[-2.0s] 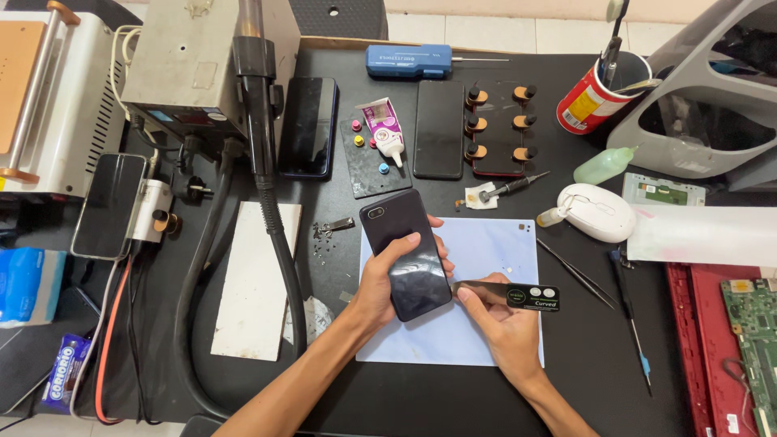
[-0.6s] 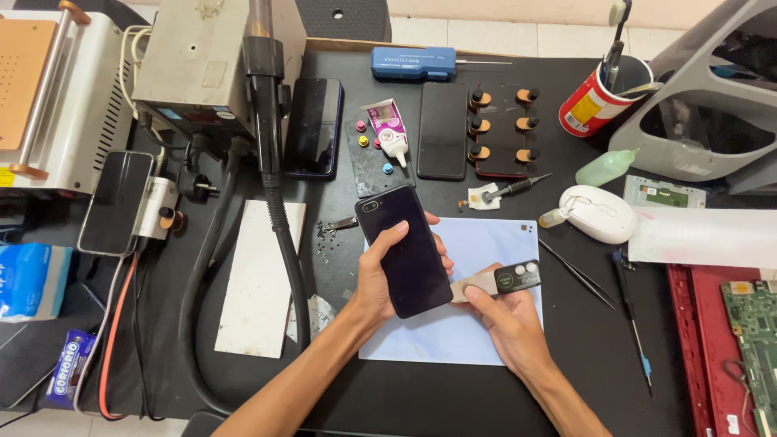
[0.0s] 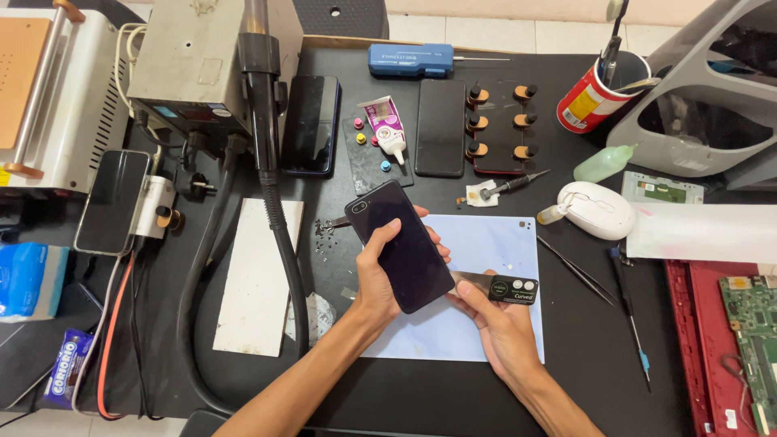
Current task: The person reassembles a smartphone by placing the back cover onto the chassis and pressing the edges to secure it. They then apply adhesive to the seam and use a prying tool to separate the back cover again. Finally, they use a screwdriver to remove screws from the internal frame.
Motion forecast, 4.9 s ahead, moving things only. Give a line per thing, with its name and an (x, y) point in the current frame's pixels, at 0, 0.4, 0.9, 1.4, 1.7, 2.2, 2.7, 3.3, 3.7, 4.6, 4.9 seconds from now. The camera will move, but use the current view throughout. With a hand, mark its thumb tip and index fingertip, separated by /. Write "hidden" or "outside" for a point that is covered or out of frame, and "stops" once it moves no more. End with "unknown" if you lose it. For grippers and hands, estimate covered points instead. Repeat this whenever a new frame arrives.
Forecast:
black smartphone body: (399, 246) (399, 246) (399, 246) (399, 251) (399, 251) (397, 250) (417, 243) (431, 256) (428, 258) (420, 256) (419, 261)
dark phone back cover: (399, 246) (399, 246) (399, 246) (399, 251) (399, 251) (397, 250) (417, 243) hidden hidden hidden hidden
flat metal pry tool with black label: (495, 286) (497, 284) (497, 288) (497, 292) (495, 293) (486, 304) (511, 290) (543, 232) (531, 237) (518, 244) (516, 251)
left hand: (394, 221)/(422, 214) (390, 222)/(418, 211) (388, 224)/(418, 212) (377, 226)/(415, 213) (373, 227)/(414, 214) (370, 230)/(410, 213) (396, 219)/(421, 201) (470, 300)/(477, 210) (457, 295)/(473, 226) (452, 286)/(461, 224) (462, 295)/(460, 229)
right hand: (466, 287)/(463, 279) (468, 282)/(465, 277) (464, 287)/(461, 280) (464, 287)/(460, 282) (463, 289)/(461, 283) (454, 299)/(451, 299) (476, 284)/(485, 280) (494, 253)/(501, 247) (489, 257)/(490, 247) (482, 256)/(479, 246) (478, 268)/(475, 254)

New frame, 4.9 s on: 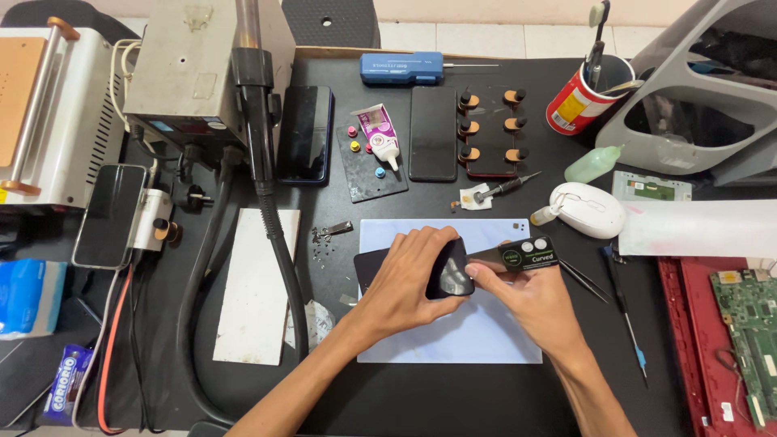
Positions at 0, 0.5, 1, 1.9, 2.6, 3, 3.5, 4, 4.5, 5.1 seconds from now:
black smartphone body: (416, 269) (415, 268) (414, 266) (430, 259) (430, 262) (427, 261) (441, 256) (436, 257) (429, 262) (426, 263)
flat metal pry tool with black label: (512, 256) (515, 269) (514, 274) (523, 319) (518, 330) (516, 332) (545, 336) (521, 338) (505, 360) (498, 365)
left hand: (460, 302)/(456, 237) (460, 300)/(452, 232) (459, 297)/(451, 229) (466, 282)/(407, 229) (463, 290)/(412, 243) (460, 289)/(450, 272) (462, 290)/(454, 266) (450, 300)/(447, 274) (445, 293)/(441, 283) (437, 293)/(435, 283)
right hand: (475, 274)/(472, 260) (474, 274)/(479, 276) (473, 279)/(480, 282) (472, 295)/(480, 283) (466, 291)/(472, 289) (464, 294)/(472, 291) (481, 296)/(491, 292) (471, 299)/(480, 293) (460, 306)/(473, 306) (450, 311)/(464, 309)

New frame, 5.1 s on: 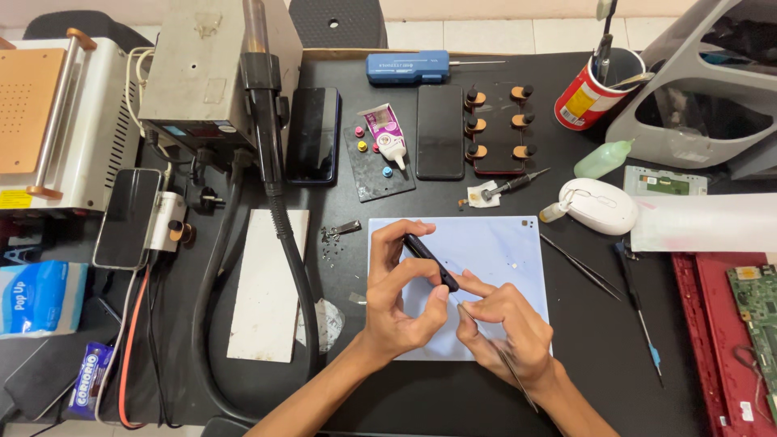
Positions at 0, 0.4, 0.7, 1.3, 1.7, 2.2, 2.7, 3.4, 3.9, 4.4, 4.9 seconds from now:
black smartphone body: (431, 261) (431, 260) (432, 262) (431, 262) (429, 265) (425, 271) (426, 269) (440, 292) (432, 285) (448, 269) (418, 254)
flat metal pry tool with black label: (505, 362) (504, 357) (510, 361) (508, 353) (501, 344) (497, 334) (505, 317) (516, 295) (498, 303) (491, 335) (524, 332)
left hand: (443, 291)/(440, 281) (443, 292)/(440, 280) (441, 293)/(440, 279) (435, 299)/(439, 280) (430, 303)/(439, 279) (419, 318)/(440, 279) (415, 322)/(440, 277) (421, 319)/(431, 313) (402, 278)/(399, 281) (480, 303)/(442, 265) (431, 264)/(417, 245)
right hand: (456, 308)/(470, 306) (460, 304)/(472, 303) (463, 304)/(475, 302) (463, 302)/(475, 302) (461, 299)/(474, 303) (458, 298)/(467, 296) (454, 306)/(461, 298) (472, 321)/(476, 316) (454, 319)/(449, 309) (459, 298)/(467, 287) (474, 294)/(481, 288)

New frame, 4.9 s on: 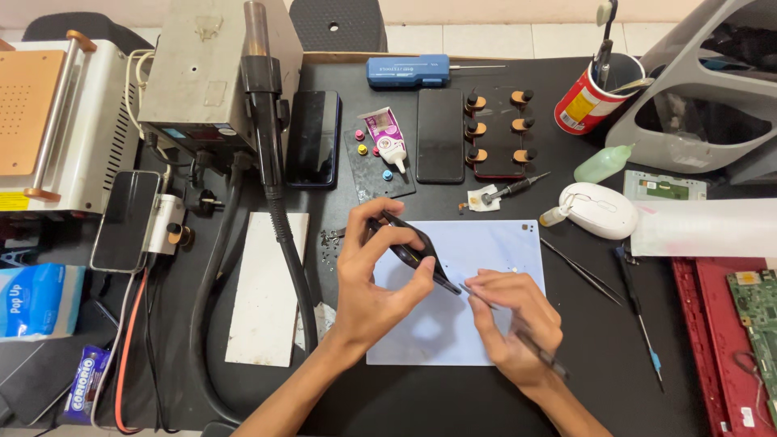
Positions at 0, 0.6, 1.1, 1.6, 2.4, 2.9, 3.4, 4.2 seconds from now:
black smartphone body: (415, 256) (419, 257) (411, 253) (404, 245) (401, 245) (399, 244) (401, 248) (404, 262)
dark phone back cover: (419, 242) (429, 249) (425, 243) (412, 233) (404, 232) (404, 235) (408, 240) (428, 231)
flat metal pry tool with black label: (522, 335) (498, 333) (488, 326) (483, 309) (488, 322) (480, 329) (496, 321) (512, 301)
left hand: (428, 267)/(415, 248) (440, 283)/(436, 262) (426, 278)/(428, 255) (407, 257)/(408, 238) (399, 226)/(378, 209) (398, 222)/(378, 208) (395, 227)/(379, 204) (404, 243)/(390, 214)
right hand: (472, 297)/(479, 291) (457, 298)/(464, 291) (451, 299)/(459, 289) (457, 288)/(460, 278) (456, 289)/(459, 285) (454, 294)/(455, 287) (453, 297)/(453, 287) (475, 277)/(478, 274)

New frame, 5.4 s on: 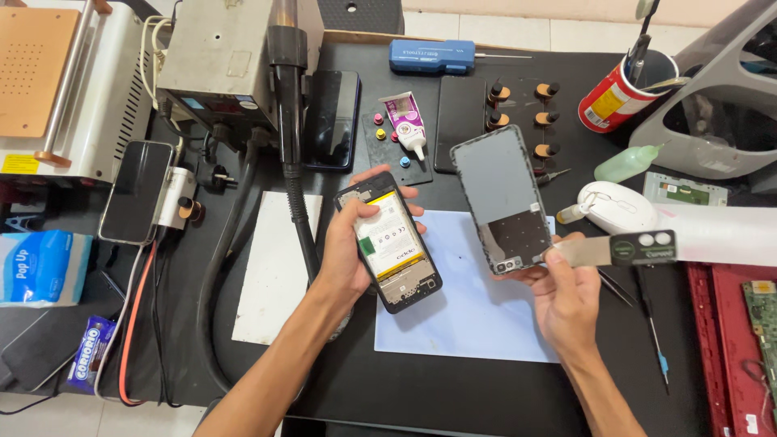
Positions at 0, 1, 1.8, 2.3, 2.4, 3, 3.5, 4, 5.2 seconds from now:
black smartphone body: (388, 242) (405, 253) (433, 278) (458, 298) (460, 299) (461, 313) (458, 314) (437, 283) (520, 285)
dark phone back cover: (501, 200) (446, 242) (421, 217) stops
flat metal pry tool with black label: (614, 250) (524, 251) (564, 240) (570, 290) stops
left hand: (375, 210)/(390, 169) (386, 218)/(428, 213) (428, 241)/(457, 239) (460, 259)/(484, 258) (461, 259)/(483, 256) (465, 270)/(484, 262) (464, 276)/(482, 271) (434, 234)/(448, 235) (470, 297)/(472, 288)
right hand: (554, 252)/(543, 253) (489, 268)/(482, 255) (552, 283)/(558, 278) (583, 307)/(619, 277) (564, 294)/(581, 265) (492, 246)/(476, 250) (490, 259)/(477, 251) (474, 281)/(467, 252) (640, 236)/(584, 237)

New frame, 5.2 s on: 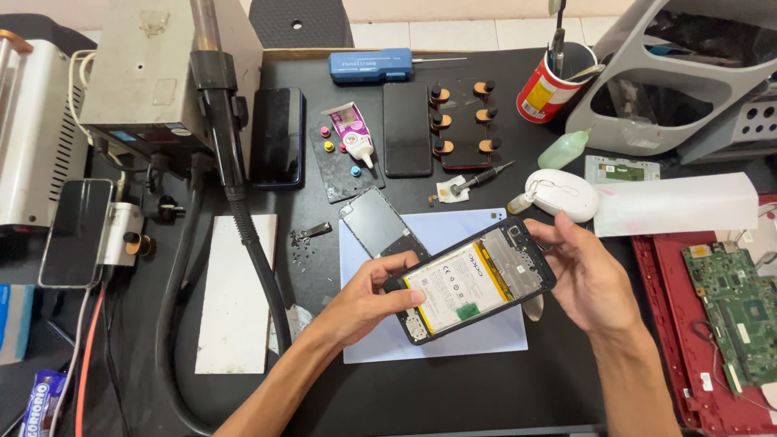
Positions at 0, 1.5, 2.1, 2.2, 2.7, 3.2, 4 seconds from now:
black smartphone body: (470, 280) (382, 274) (389, 275) (390, 277) (389, 282) (395, 292) (396, 293)
blue electric screwdriver: (371, 66) (355, 63) (345, 46) (358, 46) (485, 264) (467, 336) (470, 340)
left hand: (422, 298)/(424, 289) (384, 272)/(415, 244) (393, 272)/(423, 247) (391, 272)/(424, 249) (351, 232)/(422, 246) (374, 241)/(428, 240) (382, 244)/(431, 251)
right hand: (572, 220)/(525, 227) (350, 82)/(335, 50) (336, 64)/(330, 32) (345, 69)/(332, 28) (479, 283)/(477, 217) (468, 327)/(451, 304) (455, 318)/(447, 313)

